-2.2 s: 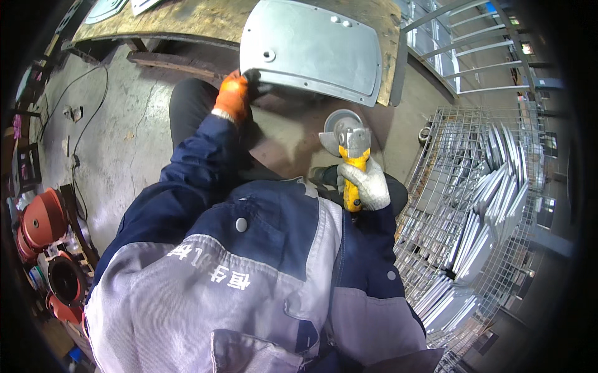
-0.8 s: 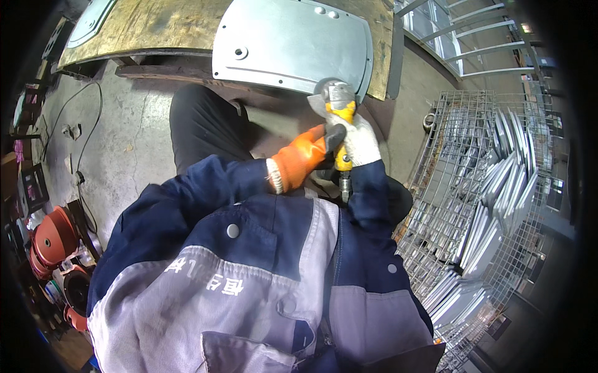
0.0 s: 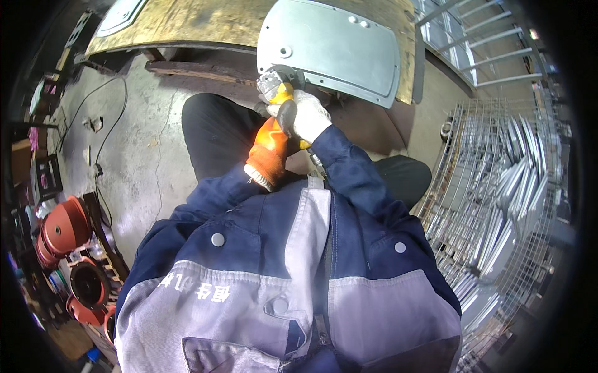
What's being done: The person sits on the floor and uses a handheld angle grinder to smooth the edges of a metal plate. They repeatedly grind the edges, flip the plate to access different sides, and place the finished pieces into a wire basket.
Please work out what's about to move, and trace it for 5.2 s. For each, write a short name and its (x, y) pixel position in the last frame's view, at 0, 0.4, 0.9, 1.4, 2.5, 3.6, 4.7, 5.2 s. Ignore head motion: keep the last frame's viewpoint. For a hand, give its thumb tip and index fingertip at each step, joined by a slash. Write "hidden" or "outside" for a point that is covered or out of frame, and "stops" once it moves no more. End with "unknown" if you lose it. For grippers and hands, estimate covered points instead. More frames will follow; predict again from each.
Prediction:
yellow angle grinder: (283, 98) (324, 111) (367, 128) (405, 167) (362, 123) (357, 121) (388, 135) (398, 173)
left hand: (285, 114)/(294, 114) (333, 136)/(334, 129) (378, 143)/(369, 151) (333, 91)/(344, 87) (308, 106)/(313, 104) (360, 134)/(363, 141) (394, 143)/(389, 150) (324, 111)/(328, 104)
right hand: (270, 109)/(283, 101) (309, 120)/(320, 115) (354, 130)/(359, 127) (404, 164)/(400, 163) (354, 126)/(353, 124) (346, 126)/(347, 116) (376, 138)/(380, 134) (391, 177)/(389, 169)

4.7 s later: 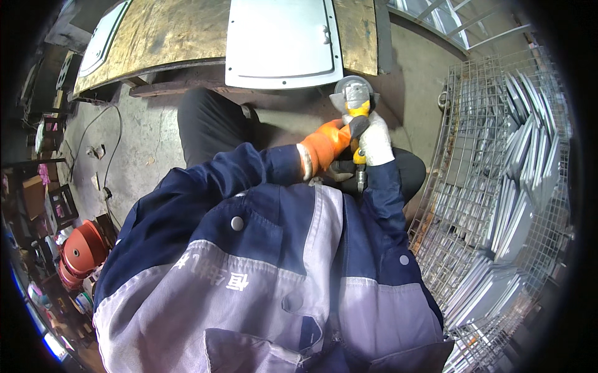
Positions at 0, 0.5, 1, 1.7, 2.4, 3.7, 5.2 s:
yellow angle grinder: (358, 114) (372, 154) (341, 144) (257, 96) (339, 117) (263, 103) (256, 86)
gray metal plate: (282, 37) (276, 38) (281, 29) (281, 29) (282, 34) (270, 41) (270, 41)
left hand: (358, 121)/(361, 130) (285, 103)/(290, 94) (203, 58)/(208, 56) (253, 108)/(270, 96) (242, 70)/(249, 70) (271, 124)/(275, 116) (239, 94)/(262, 99)
right hand: (346, 119)/(352, 115) (364, 159)/(363, 151) (334, 154)/(332, 148) (263, 106)/(262, 98) (323, 125)/(331, 118) (262, 113)/(269, 108) (253, 94)/(262, 91)

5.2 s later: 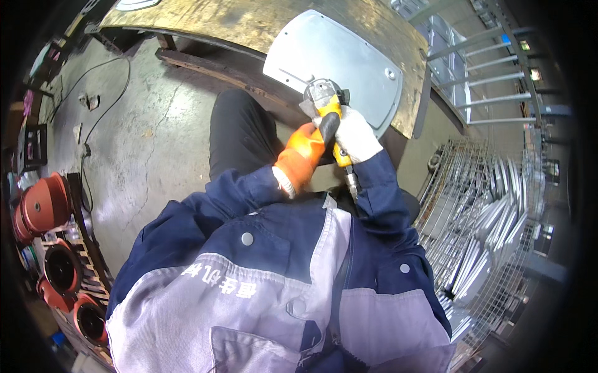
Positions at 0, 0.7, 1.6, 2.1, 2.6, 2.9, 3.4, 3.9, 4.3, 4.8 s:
yellow angle grinder: (330, 115) (396, 178) (379, 196) (381, 191) (389, 221) (399, 231) (398, 266) (389, 247) (396, 244) (396, 234)
gray metal plate: (336, 70) (336, 70) (317, 59) (266, 13) outside stops
left hand: (331, 121)/(332, 129) (352, 132)/(360, 145) (284, 87)/(296, 88) (228, 52)/(228, 39) outside (493, 171)/(495, 167) (451, 310)/(437, 306) (466, 304)/(455, 305) (452, 311)/(449, 310) (458, 321)/(457, 320)
right hand: (320, 118)/(323, 117) (387, 176)/(386, 175) (377, 201)/(370, 196) (383, 197)/(372, 188) (393, 218)/(383, 210) (401, 233)/(394, 224) (408, 266)/(401, 257) (397, 245)/(389, 239) (398, 246)/(393, 240) (404, 247)/(397, 241)

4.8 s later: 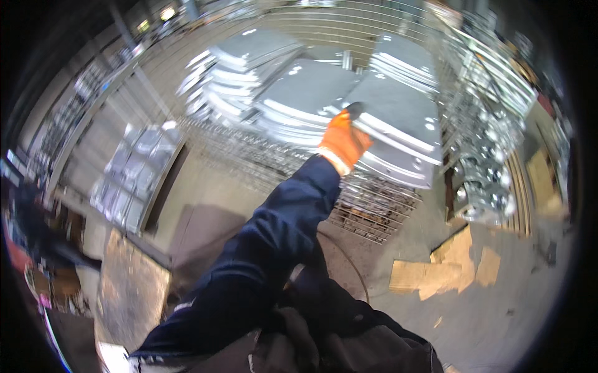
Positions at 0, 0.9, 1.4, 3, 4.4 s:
yellow angle grinder: (257, 268) (241, 270) (212, 300) (176, 337) (203, 301)
gray metal plate: (392, 112) (135, 294) (143, 297) (143, 297) (143, 318)
left hand: (362, 114)/(364, 113) (151, 313)/(149, 310) (198, 326)/(214, 316) (180, 340)/(177, 332) (156, 355)/(161, 351)
right hand: (265, 260)/(261, 268) (241, 273)/(240, 274) (213, 308)/(213, 303) (183, 337)/(185, 333) (208, 311)/(210, 306)

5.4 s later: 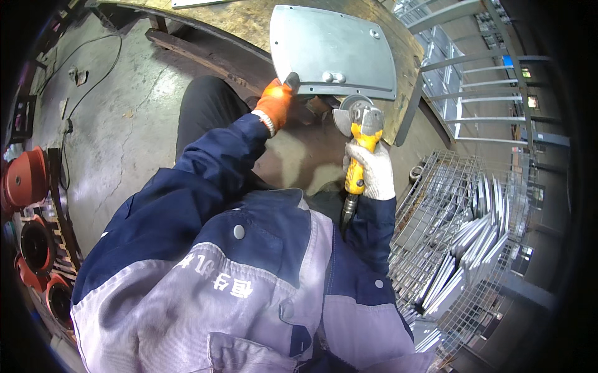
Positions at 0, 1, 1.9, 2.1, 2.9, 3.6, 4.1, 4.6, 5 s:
yellow angle grinder: (363, 143) (282, 113) (373, 175) (351, 147) (340, 125) (360, 144) (393, 193) (385, 210) (382, 199)
gray metal plate: (334, 52) (338, 78) (338, 78) (338, 78) (338, 78) (338, 78) (338, 78) (327, 87) (338, 67)
left hand: (292, 77)/(296, 82) (276, 120)/(291, 127) (380, 184)/(365, 185) (356, 154)/(349, 157) (347, 129)/(349, 140) (364, 146)/(359, 157) (373, 184)/(370, 177) (313, 124)/(313, 125) (278, 87)/(290, 89)
right hand: (349, 146)/(353, 141) (277, 121)/(279, 115) (365, 175)/(363, 171) (344, 148)/(341, 140) (332, 127)/(329, 120) (353, 147)/(351, 142) (387, 193)/(387, 190) (380, 208)/(379, 204) (377, 197)/(376, 194)

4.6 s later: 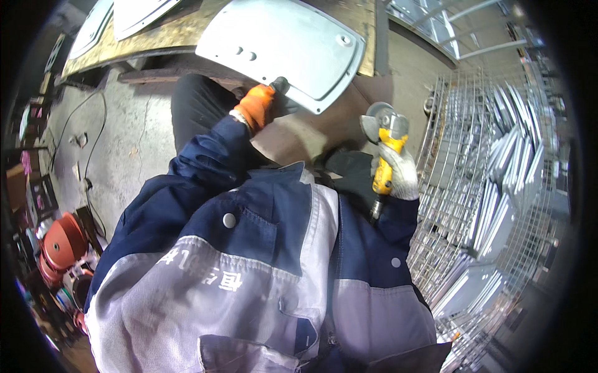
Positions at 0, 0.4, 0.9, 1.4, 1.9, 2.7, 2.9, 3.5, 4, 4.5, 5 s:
yellow angle grinder: (389, 146) (377, 134) (272, 84) (298, 87) (314, 94) (288, 104) (311, 106) (373, 134) (354, 151) (283, 104) (264, 93)
gray metal plate: (283, 49) (289, 27) (274, 28) (274, 28) (274, 28) (274, 28) (274, 28) (276, 26) (278, 51) (273, 28) (273, 28)
left hand: (285, 88)/(288, 90) (243, 70)/(255, 67) (244, 96)/(268, 89) (295, 98)/(311, 101) (317, 106)/(322, 112) (294, 111)/(299, 117) (321, 111)/(318, 120) (282, 64)/(295, 62) (229, 92)/(231, 86) (236, 103)/(253, 103) (262, 102)/(279, 101)
right hand: (381, 146)/(381, 142) (369, 134)/(370, 131) (263, 90)/(264, 86) (293, 92)/(289, 89) (305, 100)/(304, 93) (279, 112)/(286, 106) (303, 116)/(308, 110) (364, 132)/(364, 132) (343, 156)/(345, 154) (274, 114)/(276, 108) (264, 99)/(262, 95)

